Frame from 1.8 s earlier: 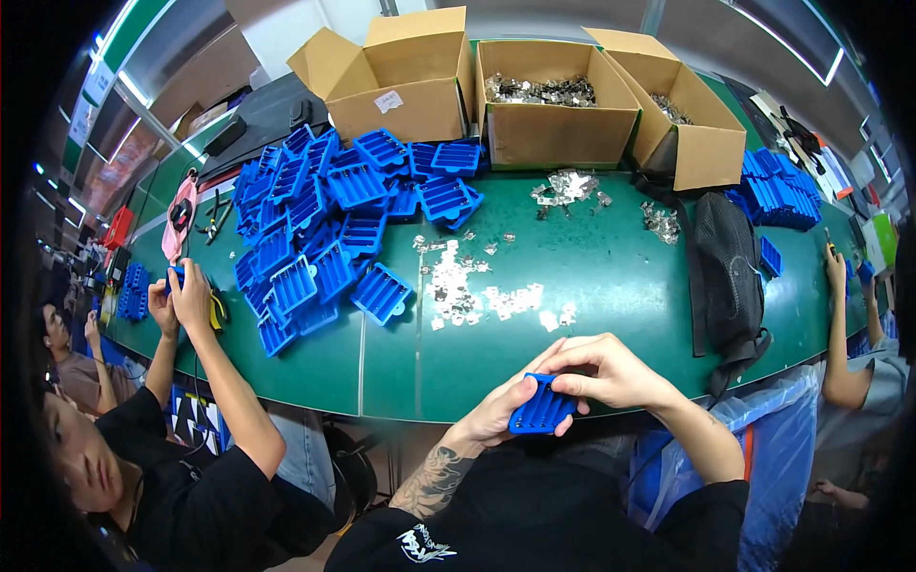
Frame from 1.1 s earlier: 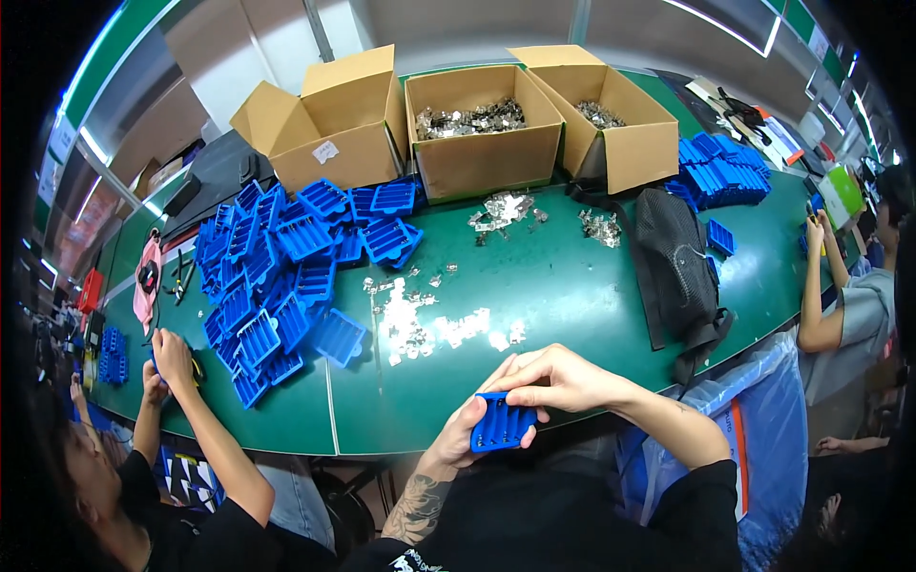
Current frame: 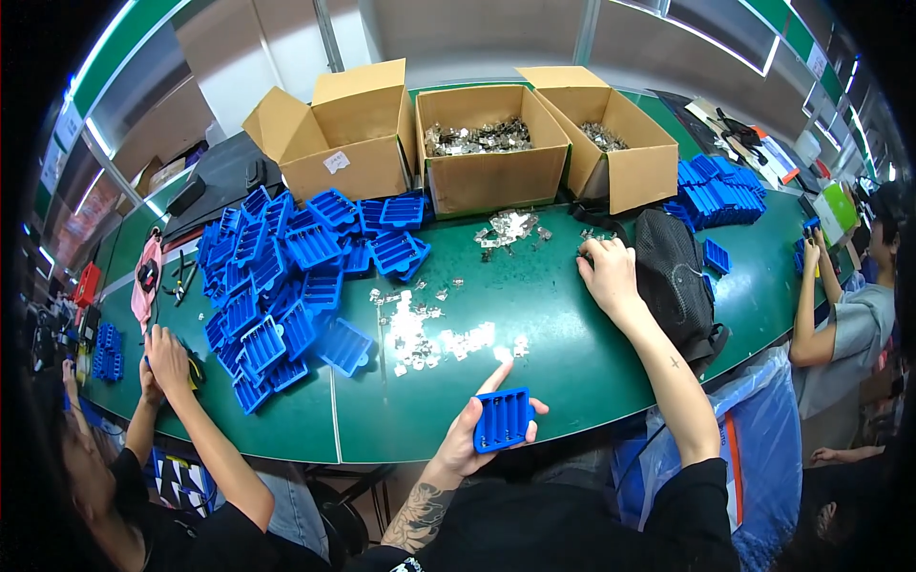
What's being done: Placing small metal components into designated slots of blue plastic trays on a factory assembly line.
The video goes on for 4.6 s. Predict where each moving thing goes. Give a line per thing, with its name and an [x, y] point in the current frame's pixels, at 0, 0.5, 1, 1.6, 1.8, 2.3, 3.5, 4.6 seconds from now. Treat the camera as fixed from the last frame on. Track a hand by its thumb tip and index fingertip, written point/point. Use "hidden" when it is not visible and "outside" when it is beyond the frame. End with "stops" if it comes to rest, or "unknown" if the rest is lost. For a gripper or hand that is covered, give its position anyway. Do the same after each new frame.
small metal spring contact: hidden hidden [556, 343] [543, 368] [540, 374] [528, 394] [531, 380] [533, 402]
right hand: [584, 259]/[587, 255] [593, 258]/[587, 249] [569, 338]/[569, 313] [545, 398]/[537, 385] [543, 399]/[535, 383] [539, 398]/[536, 387] [542, 384]/[530, 369] [540, 402]/[526, 394]

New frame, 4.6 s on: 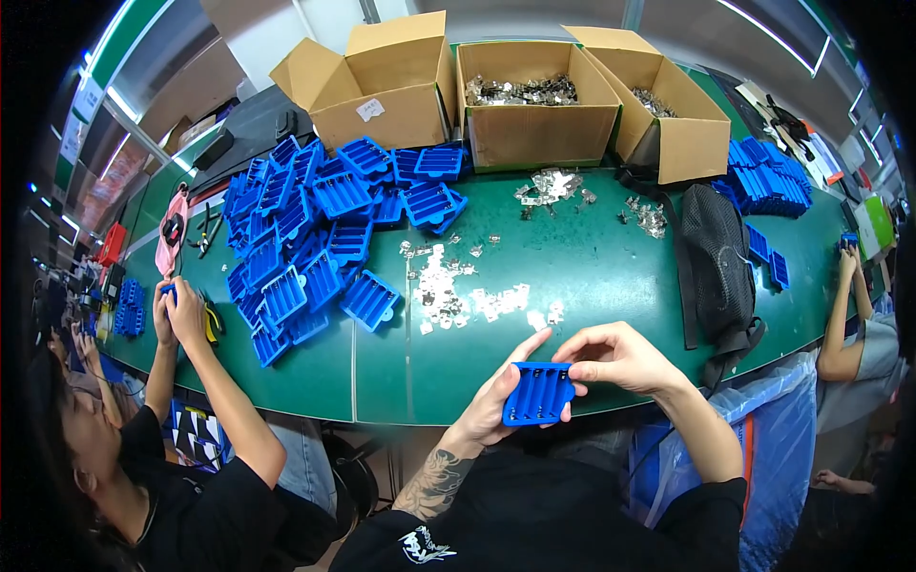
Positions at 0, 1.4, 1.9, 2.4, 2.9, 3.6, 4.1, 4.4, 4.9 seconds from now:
blue plastic slotted tray: [538, 393] [339, 265] [299, 275] stops
blue plastic slotted tray: [779, 270] [779, 270] [779, 270] [779, 270] [779, 270] [459, 367] [466, 362] [487, 357] [553, 374]
small metal contact plate: hidden hidden hidden hidden hidden hidden [458, 309] [482, 303] [523, 343]
left hand: [510, 360]/[548, 332] [415, 345]/[446, 317] [426, 352]/[449, 325] [470, 353]/[480, 327] [468, 358]/[474, 331] [395, 353]/[441, 330] [390, 351]/[435, 328] [411, 344]/[459, 326] [505, 346]/[547, 337]
right hand: [570, 373]/[555, 363] [374, 237]/[381, 237] [455, 275]/[447, 265] [768, 240]/[774, 231] [775, 265]/[800, 248] [483, 358]/[463, 314] [461, 305]/[454, 297] [481, 297]/[477, 290] [538, 346]/[533, 336]

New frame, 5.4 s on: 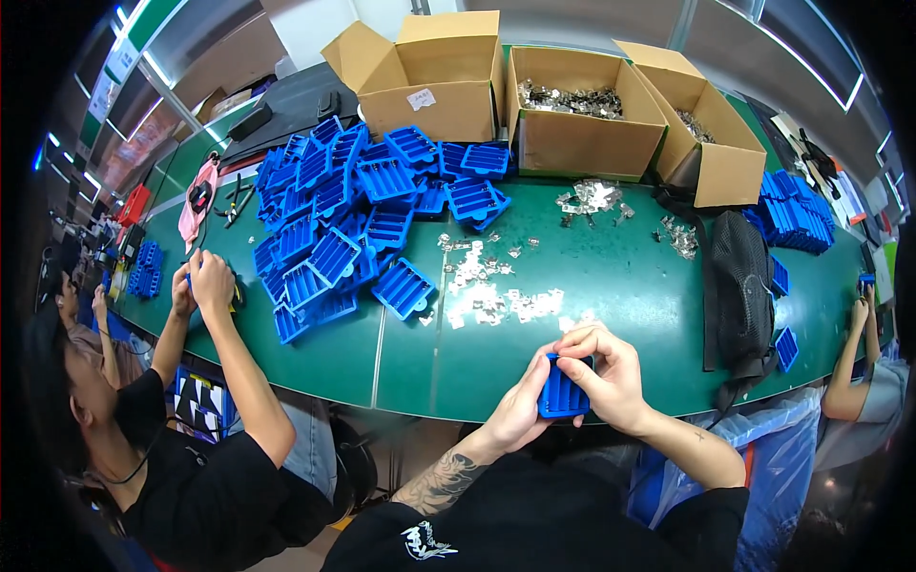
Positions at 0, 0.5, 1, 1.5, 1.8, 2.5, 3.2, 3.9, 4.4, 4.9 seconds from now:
blue plastic slotted tray: [564, 388] [557, 390] [556, 388] [551, 399] [538, 378] [546, 378] [547, 380] [547, 384] [550, 388] [551, 393]
small metal contact plate: hidden hidden hidden hidden hidden [623, 237] [571, 350] hidden hidden hidden
left hand: [539, 352]/[571, 340] [533, 351]/[562, 333] [541, 350]/[561, 331] [551, 361]/[566, 333] [522, 345]/[543, 323] [520, 347]/[547, 326] [522, 348]/[547, 327] [528, 352]/[548, 328] [536, 356]/[550, 327] [544, 363]/[553, 330]
right hand: [560, 364]/[563, 359] [559, 367]/[552, 351] [562, 367]/[570, 359] [560, 375]/[555, 363] [588, 274]/[591, 262] [628, 242]/[630, 221] [576, 363]/[571, 339] [575, 368]/[572, 357] [582, 381]/[574, 369] [579, 393]/[572, 371]

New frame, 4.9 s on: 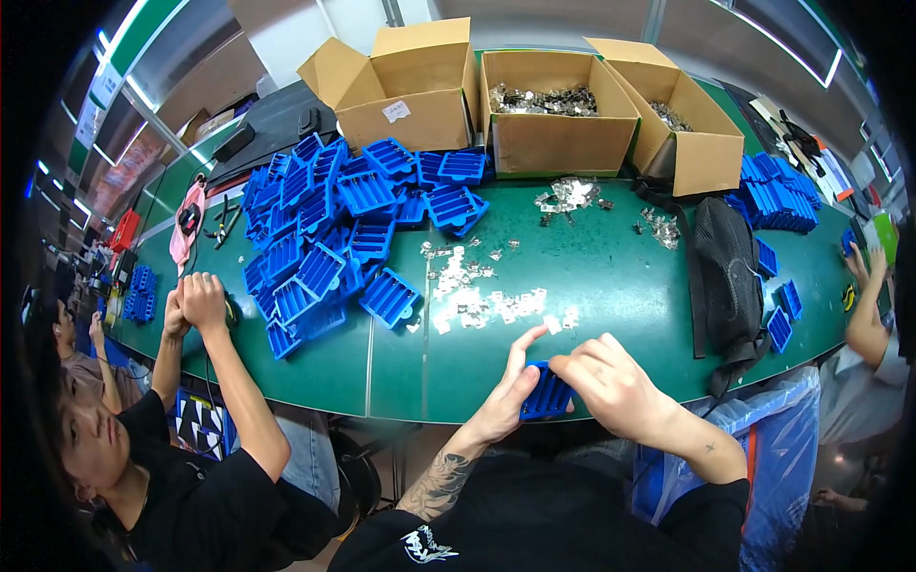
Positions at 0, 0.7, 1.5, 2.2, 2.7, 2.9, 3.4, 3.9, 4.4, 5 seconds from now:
blue plastic slotted tray: [547, 392] [544, 403] [539, 391] [540, 394] [542, 394] [542, 394] [544, 389] [549, 383] [557, 377] [563, 381]
small metal spring contact: hidden hidden hidden hidden [646, 247] [639, 269] [606, 349] [586, 371] [587, 356] [584, 357]
left hand: [531, 361]/[539, 328] [533, 371]/[544, 332] [512, 357]/[531, 325] [516, 362]/[537, 330] [516, 360]/[537, 329] [518, 361]/[539, 330] [519, 355]/[538, 329] [522, 348]/[543, 328] [529, 343]/[550, 326] [534, 346]/[561, 332]
right hand: [568, 388]/[558, 367] [549, 383]/[536, 372] [639, 238]/[640, 223] [637, 239]/[638, 226] [644, 258]/[650, 245] [647, 262]/[652, 256] [614, 344]/[605, 339] [597, 366]/[589, 362] stops

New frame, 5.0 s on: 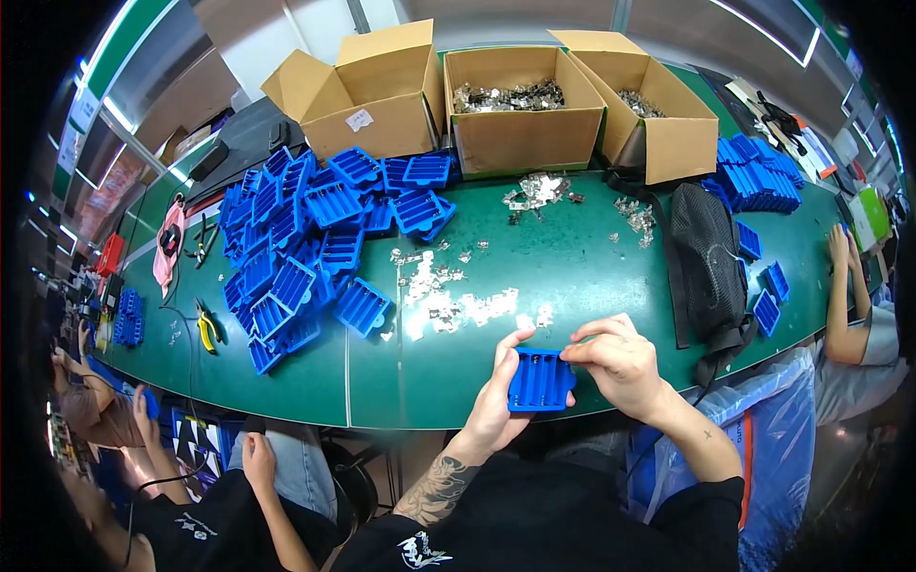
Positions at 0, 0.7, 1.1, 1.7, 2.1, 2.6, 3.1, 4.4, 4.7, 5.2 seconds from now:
blue plastic slotted tray: [541, 380] [537, 388] [535, 394] [532, 395] [460, 285] [330, 211] stops
blue plastic slotted tray: [766, 312] [766, 312] [766, 312] [766, 312] [766, 312] [766, 312] hidden [557, 386] [447, 387] [416, 382]
left hand: [507, 347]/[535, 331] [504, 349]/[525, 325] [518, 363]/[521, 323] [514, 368]/[520, 320] [435, 343]/[452, 317] [441, 355]/[457, 328] [432, 352]/[441, 327] [558, 434]/[548, 347] [397, 366]/[451, 341] [368, 361]/[419, 339]
right hand: [579, 361]/[569, 356] [568, 370]/[553, 355] [563, 377]/[548, 363] [566, 379]/[547, 369] [478, 260]/[470, 265] [380, 189]/[378, 185] [714, 216]/[709, 199] [568, 379]/[555, 361] [504, 365]/[509, 364] [461, 321]/[452, 312]

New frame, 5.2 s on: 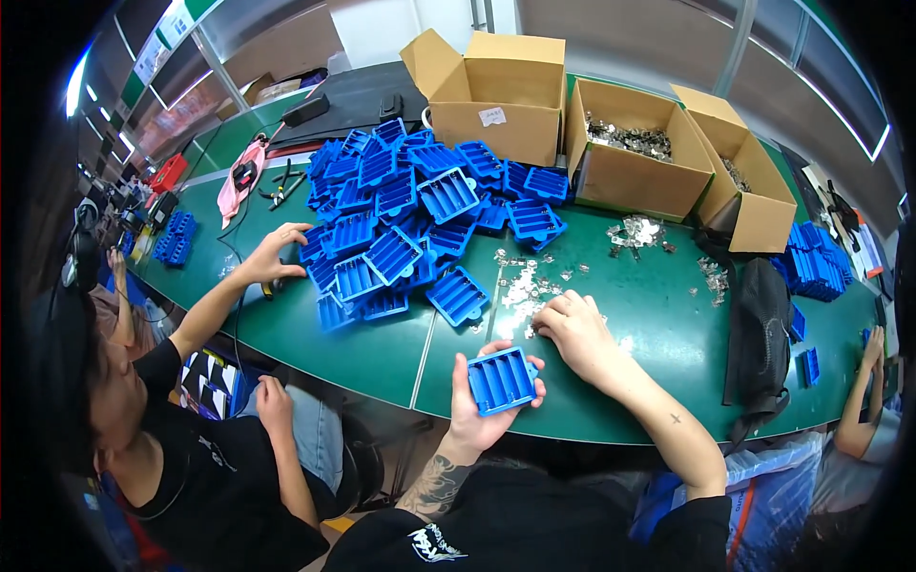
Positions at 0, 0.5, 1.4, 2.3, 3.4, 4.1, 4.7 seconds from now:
blue plastic slotted tray: [502, 380] [587, 401] [607, 416] [608, 419] [605, 411] stops
small metal contact plate: [531, 329] [588, 371] hidden hidden hidden hidden hidden
small metal contact plate: hidden hidden hidden hidden [641, 313] [629, 326] [620, 337]
left hand: [451, 350]/[507, 340] [546, 359]/[604, 368] [583, 371]/[617, 381] [584, 374]/[620, 393] [579, 366]/[614, 367] stops
right hand: [543, 334]/[538, 324] [598, 371]/[599, 364] [599, 399]/[609, 395] [604, 396]/[601, 378] [648, 315]/[647, 311] [634, 383]/[627, 378] [631, 343]/[629, 325]

